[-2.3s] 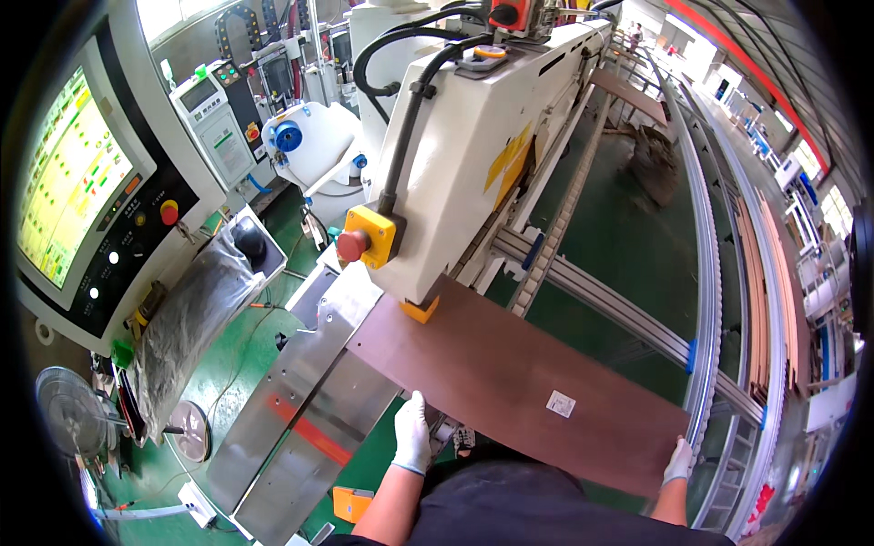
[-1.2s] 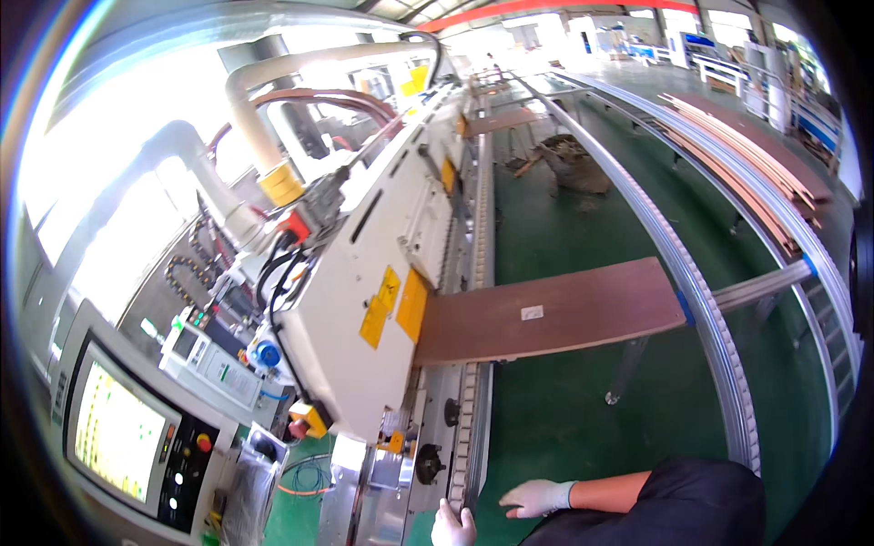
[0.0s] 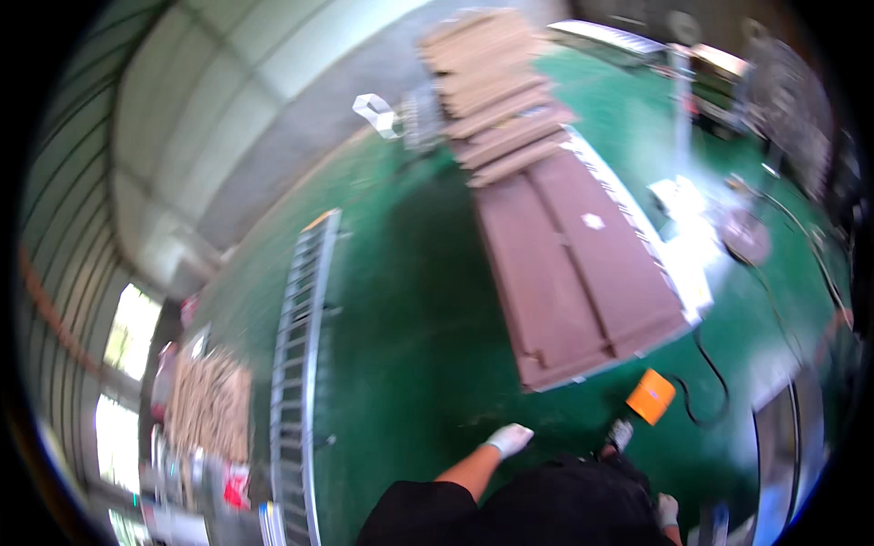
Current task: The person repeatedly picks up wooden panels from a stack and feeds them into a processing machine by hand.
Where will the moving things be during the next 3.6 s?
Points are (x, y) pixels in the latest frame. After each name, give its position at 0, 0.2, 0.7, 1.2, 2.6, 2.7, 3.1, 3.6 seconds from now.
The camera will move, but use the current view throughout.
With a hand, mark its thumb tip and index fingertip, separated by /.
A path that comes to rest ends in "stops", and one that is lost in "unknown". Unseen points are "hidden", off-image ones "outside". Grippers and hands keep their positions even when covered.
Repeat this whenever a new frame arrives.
narrow brown wooden panel with white label: (604, 243) (604, 243) (602, 230) (600, 232) (592, 237) (589, 242) (601, 255) (626, 271)
left hand: (534, 434)/(526, 438) (533, 445)/(531, 446) (497, 473)/(495, 482) (473, 436)/(474, 441) (448, 421)/(447, 422) (459, 422)/(459, 422) (468, 454)/(467, 452) (481, 454)/(479, 453)
right hand: (659, 495)/(654, 502) (675, 433)/(676, 438) (670, 318)/(672, 316) (661, 325)/(660, 333) (619, 353)/(646, 346) (610, 365)/(637, 360) (632, 378)/(647, 379) (638, 394)/(630, 399)

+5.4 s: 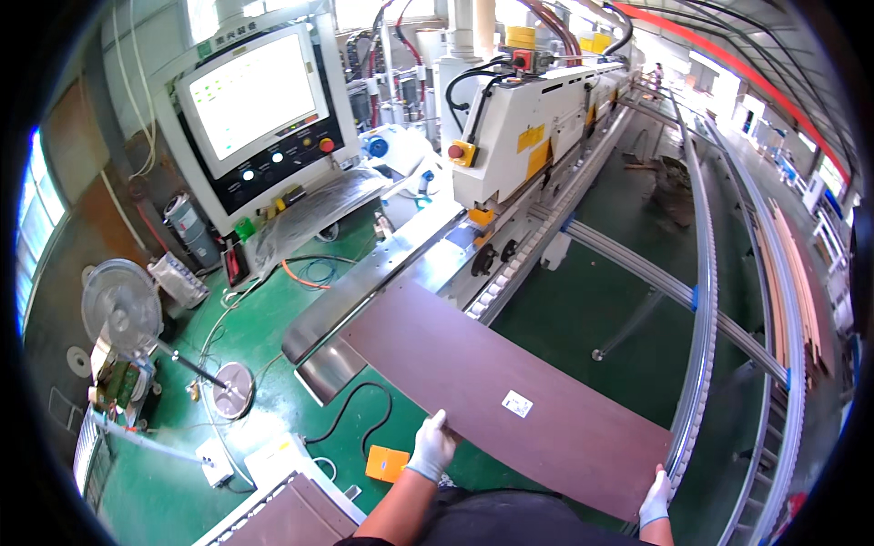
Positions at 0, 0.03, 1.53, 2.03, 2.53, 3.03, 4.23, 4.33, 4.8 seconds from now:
narrow brown wooden panel with white label: (498, 396) (499, 395) (558, 277) (575, 225) (578, 204) (578, 204) hidden hidden hidden
wide brown wooden panel with notched corner: (294, 523) (294, 523) (294, 523) (294, 523) (294, 523) outside outside outside outside
left hand: (439, 408)/(453, 405) (438, 408)/(452, 408) (483, 270)/(497, 279) (495, 295)/(488, 302) (400, 497)/(403, 508) outside outside outside outside
right hand: (663, 465)/(654, 461) (663, 465)/(656, 462) (695, 366)/(697, 370) (561, 291)/(567, 267) (453, 340)/(453, 332) (446, 331)/(441, 324) (519, 444)/(518, 438) stops

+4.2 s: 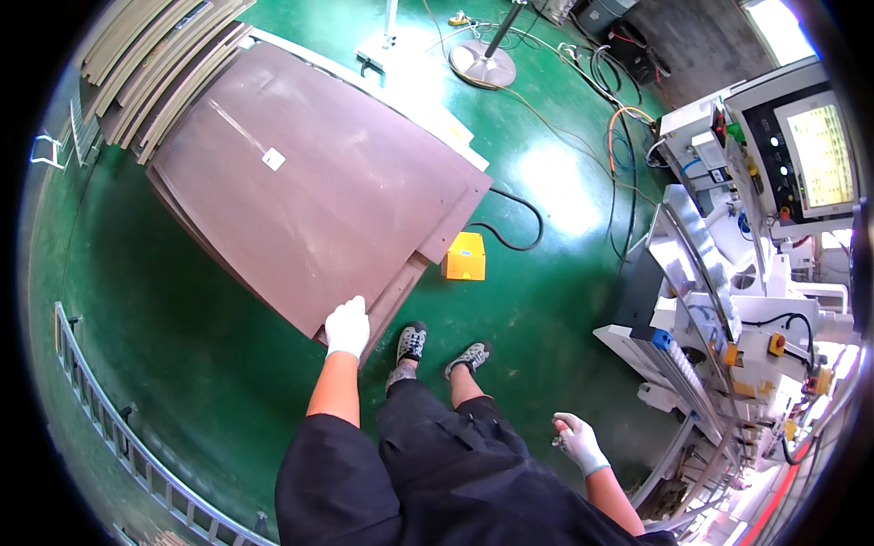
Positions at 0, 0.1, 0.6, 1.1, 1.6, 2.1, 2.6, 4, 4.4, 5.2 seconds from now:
wide brown wooden panel with notched corner: (307, 184) (303, 185) (295, 203) (311, 246) (340, 255) (341, 242) (340, 250) (378, 327) (395, 318) (507, 380)
left hand: (365, 317)/(355, 307) (354, 330)/(343, 321) (264, 329)/(265, 340) (322, 362)/(325, 375) (393, 387)/(388, 392) (312, 340)/(306, 335) (177, 229)/(167, 232) (173, 228)/(173, 241) (186, 123)/(185, 114) (390, 198)/(375, 162)
right hand: (558, 422)/(558, 417) (560, 425)/(559, 421) (563, 427)/(561, 423) (550, 399)/(548, 392) (493, 389)/(488, 386) (444, 372)/(439, 369) (436, 360)/(432, 366) (481, 434)/(461, 439) (427, 455)/(405, 449) (462, 473)/(439, 458)

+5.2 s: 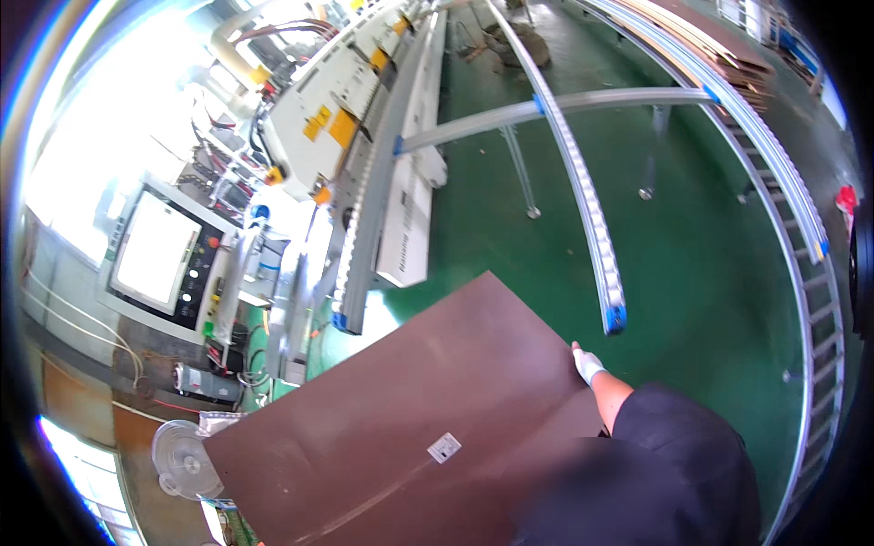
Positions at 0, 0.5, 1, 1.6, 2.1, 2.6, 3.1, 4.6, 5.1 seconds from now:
wide brown wooden panel with notched corner: (423, 430) (391, 387) (364, 351) (367, 304) (366, 304) (364, 294) (373, 255) (367, 130) (367, 130)
left hand: outside outside (293, 474)/(304, 480) (283, 377)/(293, 392) (299, 374)/(286, 362) (302, 378)/(294, 367) (306, 346)/(297, 337) (309, 286)/(297, 286) (395, 420)/(392, 430)
right hand: (574, 340)/(581, 358) (562, 295)/(567, 313) (591, 284)/(595, 300) (606, 306)/(613, 321) (628, 322)/(634, 332) (645, 295)/(647, 309) (628, 247)/(648, 259) (430, 273)/(439, 269) (541, 300)/(550, 299)

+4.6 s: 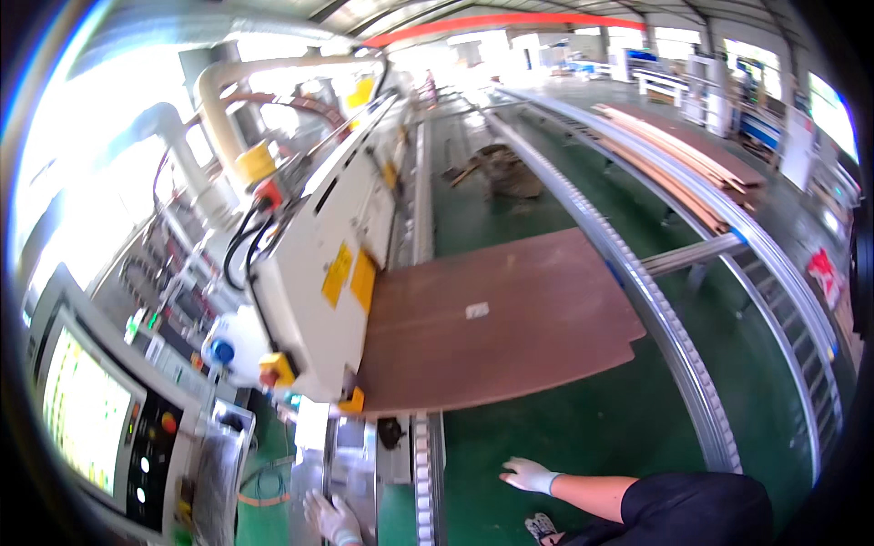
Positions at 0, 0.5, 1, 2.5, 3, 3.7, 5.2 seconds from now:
narrow brown wooden panel with white label: hidden hidden hidden hidden hidden outside (472, 445)
left hand: (339, 500)/(316, 494) outside outside outside outside outside (394, 502)/(410, 496)
right hand: (506, 478)/(509, 468) (598, 469)/(606, 465) (560, 542)/(555, 537) outside outside (695, 364)/(679, 369) (702, 356)/(704, 365)

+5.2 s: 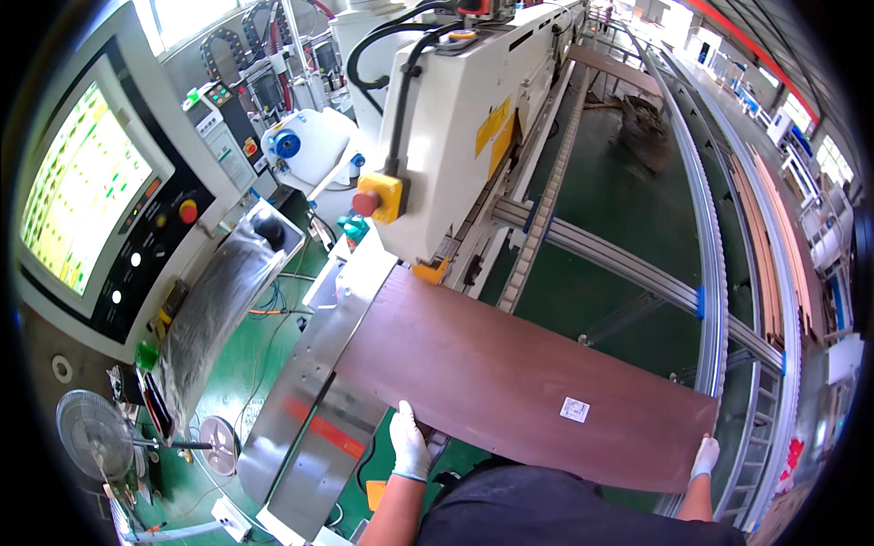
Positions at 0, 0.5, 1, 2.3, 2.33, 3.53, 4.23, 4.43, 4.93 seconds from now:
narrow brown wooden panel with white label: (526, 389) (565, 316) (595, 265) (514, 435) (514, 435) hidden hidden hidden hidden
left hand: (404, 402)/(423, 402) (437, 329)/(454, 331) (472, 303)/(477, 308) outside outside outside outside outside outside
right hand: (708, 435)/(702, 442) (713, 383)/(714, 387) (638, 300)/(645, 281) (406, 454)/(417, 446) (406, 454)/(418, 445) (412, 443)/(424, 433) (400, 517)/(387, 503) (413, 545)/(399, 539) (521, 458)/(506, 452)

